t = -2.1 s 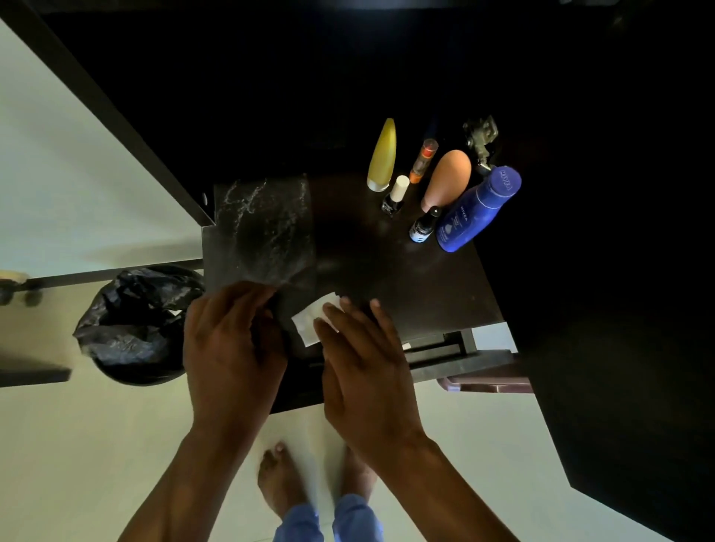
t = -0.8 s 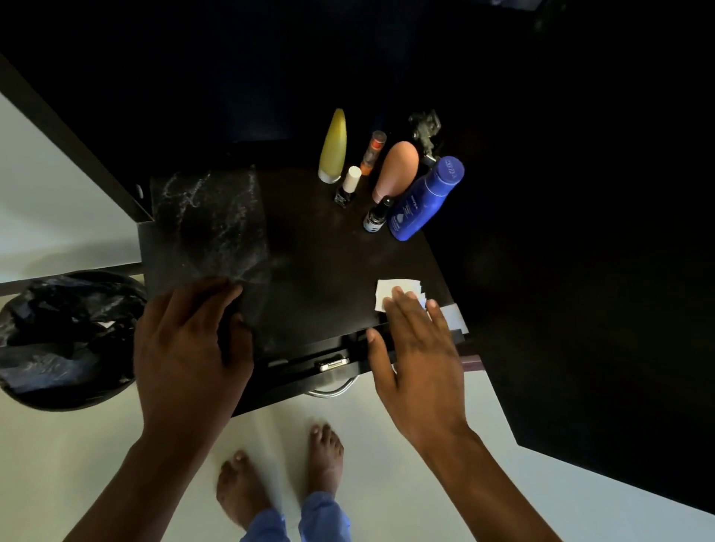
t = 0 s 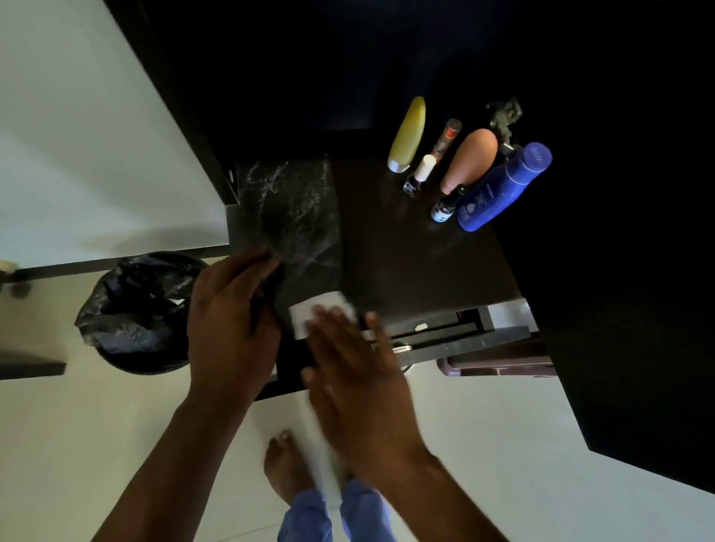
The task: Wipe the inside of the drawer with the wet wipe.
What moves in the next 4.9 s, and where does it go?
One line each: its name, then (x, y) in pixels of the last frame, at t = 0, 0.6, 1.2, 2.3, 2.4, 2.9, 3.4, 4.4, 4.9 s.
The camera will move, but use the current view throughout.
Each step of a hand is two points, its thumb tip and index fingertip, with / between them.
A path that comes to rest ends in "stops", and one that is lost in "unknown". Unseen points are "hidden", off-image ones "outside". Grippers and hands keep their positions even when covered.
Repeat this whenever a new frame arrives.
white folded wet wipe: (321, 315) (263, 321) (242, 230) (342, 268) (336, 244) (327, 195) (331, 160) (258, 142) (298, 204)
left hand: (256, 301)/(270, 257) (191, 262)/(234, 246) (166, 261)/(209, 235) (236, 293)/(248, 249) (236, 292)/(247, 250) (255, 276)/(246, 246) (264, 280)/(250, 245) (254, 273)/(248, 248) (257, 270)/(246, 243)
right hand: (314, 366)/(313, 325) (238, 398)/(243, 339) (230, 284)/(238, 243) (339, 316)/(335, 278) (327, 289)/(329, 252) (312, 235)/(322, 203) (314, 198)/(326, 167) (267, 179)/(251, 157) (321, 242)/(295, 212)

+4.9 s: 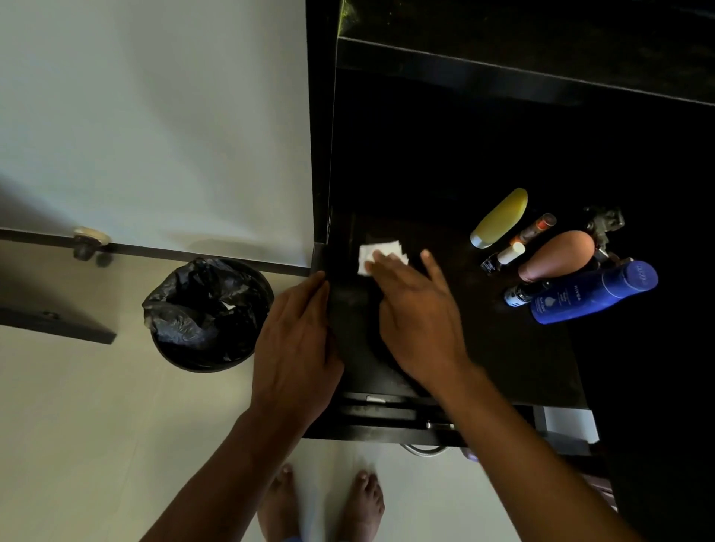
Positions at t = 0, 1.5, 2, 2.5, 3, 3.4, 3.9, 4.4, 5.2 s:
white folded wet wipe: (382, 258) (351, 271) (330, 267) (534, 373) (572, 365) (575, 378) (358, 380) (328, 269) (150, 286)
left hand: (336, 314)/(328, 283) (289, 311)/(304, 299) (266, 313)/(294, 310) (382, 368)/(374, 335) (439, 401)/(427, 367) (401, 377)/(401, 341) (298, 329)/(311, 310) (263, 316)/(297, 313) (139, 379)/(154, 356)
right hand: (396, 299)/(377, 264) (355, 312)/(344, 279) (320, 315)/(319, 269) (534, 423)/(522, 373) (543, 398)/(559, 365) (546, 411)/(561, 381) (330, 457)/(342, 391) (322, 307)/(317, 270) (167, 286)/(152, 285)

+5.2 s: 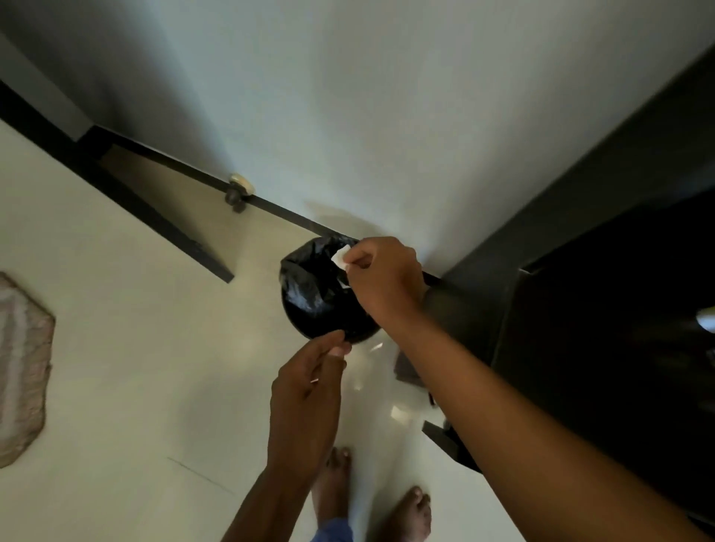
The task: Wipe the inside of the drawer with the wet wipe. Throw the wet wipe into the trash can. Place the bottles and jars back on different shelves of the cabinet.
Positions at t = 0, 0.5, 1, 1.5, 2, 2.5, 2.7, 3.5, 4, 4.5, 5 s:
left hand: (328, 347)/(342, 329) (321, 330)/(330, 310) (532, 382)/(541, 349) outside outside outside outside unknown
right hand: (356, 264)/(344, 258) (355, 260)/(341, 250) (582, 361)/(572, 336) outside outside outside outside unknown

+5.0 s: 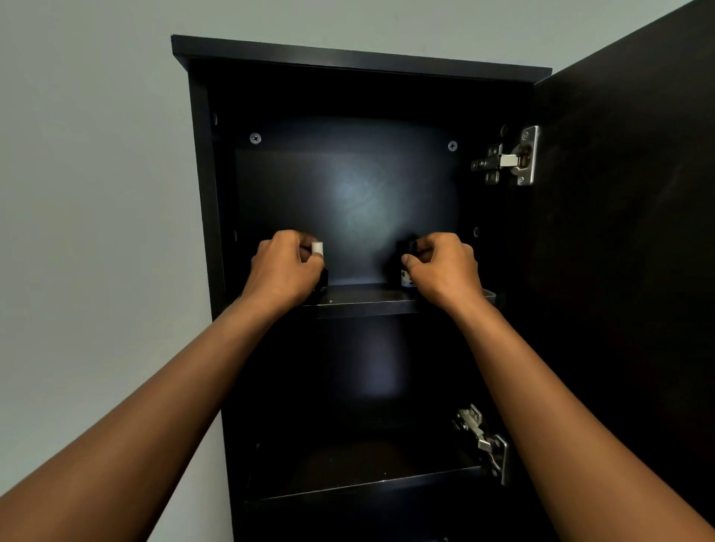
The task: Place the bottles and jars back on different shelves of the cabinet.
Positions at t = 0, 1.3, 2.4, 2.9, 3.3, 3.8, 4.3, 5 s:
left hand: (315, 254)/(319, 243) (398, 498)/(406, 495) outside outside outside outside outside outside/(364, 537)
right hand: (404, 254)/(416, 248) (411, 459)/(410, 463) outside outside outside outside outside outside/(421, 529)

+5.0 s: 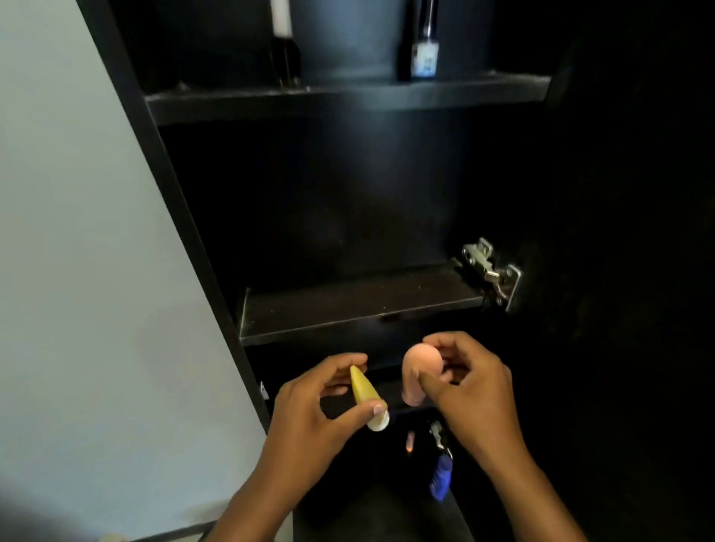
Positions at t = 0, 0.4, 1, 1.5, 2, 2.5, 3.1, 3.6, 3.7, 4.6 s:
yellow squeeze bottle: (369, 398) (332, 271) (329, 266) stops
peach squeeze bottle: (420, 372) (405, 254) stops
blue Nivea lotion bottle: (441, 476) (441, 476) (441, 476) (441, 476) (441, 476) (441, 476) (431, 460) (401, 448) (401, 447) (389, 372)
small orange lip balm tube: (410, 441) (410, 441) (410, 441) (410, 441) (410, 441) (410, 441) (409, 439) (375, 443) stops
left hand: (382, 405)/(366, 358) (331, 256)/(333, 220) (326, 248)/(330, 217) (340, 287)/(310, 239) (404, 513)/(400, 473) (402, 461)/(390, 440) (408, 442)/(405, 440) (374, 442)/(371, 447) (374, 442)/(371, 447) (366, 433)/(350, 403)
right hand: (418, 375)/(423, 349) (399, 244)/(407, 218) (395, 247)/(404, 221) (429, 274)/(450, 240) (442, 510)/(436, 497) (428, 492)/(439, 478) (423, 477)/(427, 464) (395, 464)/(401, 450) (395, 465)/(401, 448) (383, 394)/(387, 378)

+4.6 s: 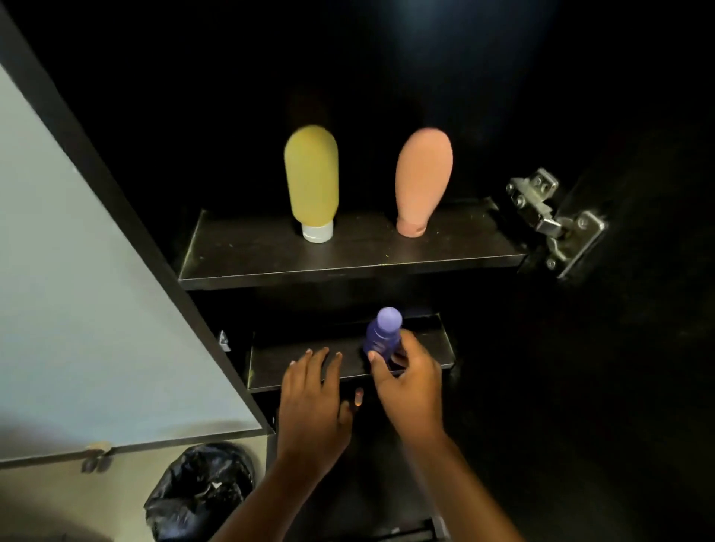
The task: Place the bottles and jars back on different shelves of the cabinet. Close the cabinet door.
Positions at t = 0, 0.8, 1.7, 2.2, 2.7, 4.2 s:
blue Nivea lotion bottle: (382, 336) (351, 324) (351, 327) (351, 327) (351, 327) hidden
black mirrored cabinet door: (620, 324) (620, 324) (620, 324) (620, 324) (684, 292) (409, 224)
left hand: (348, 399)/(333, 362) (336, 404)/(332, 357) (407, 466)/(405, 412) outside unknown
right hand: (372, 359)/(379, 341) (347, 345)/(354, 334) (439, 415)/(462, 373) outside unknown

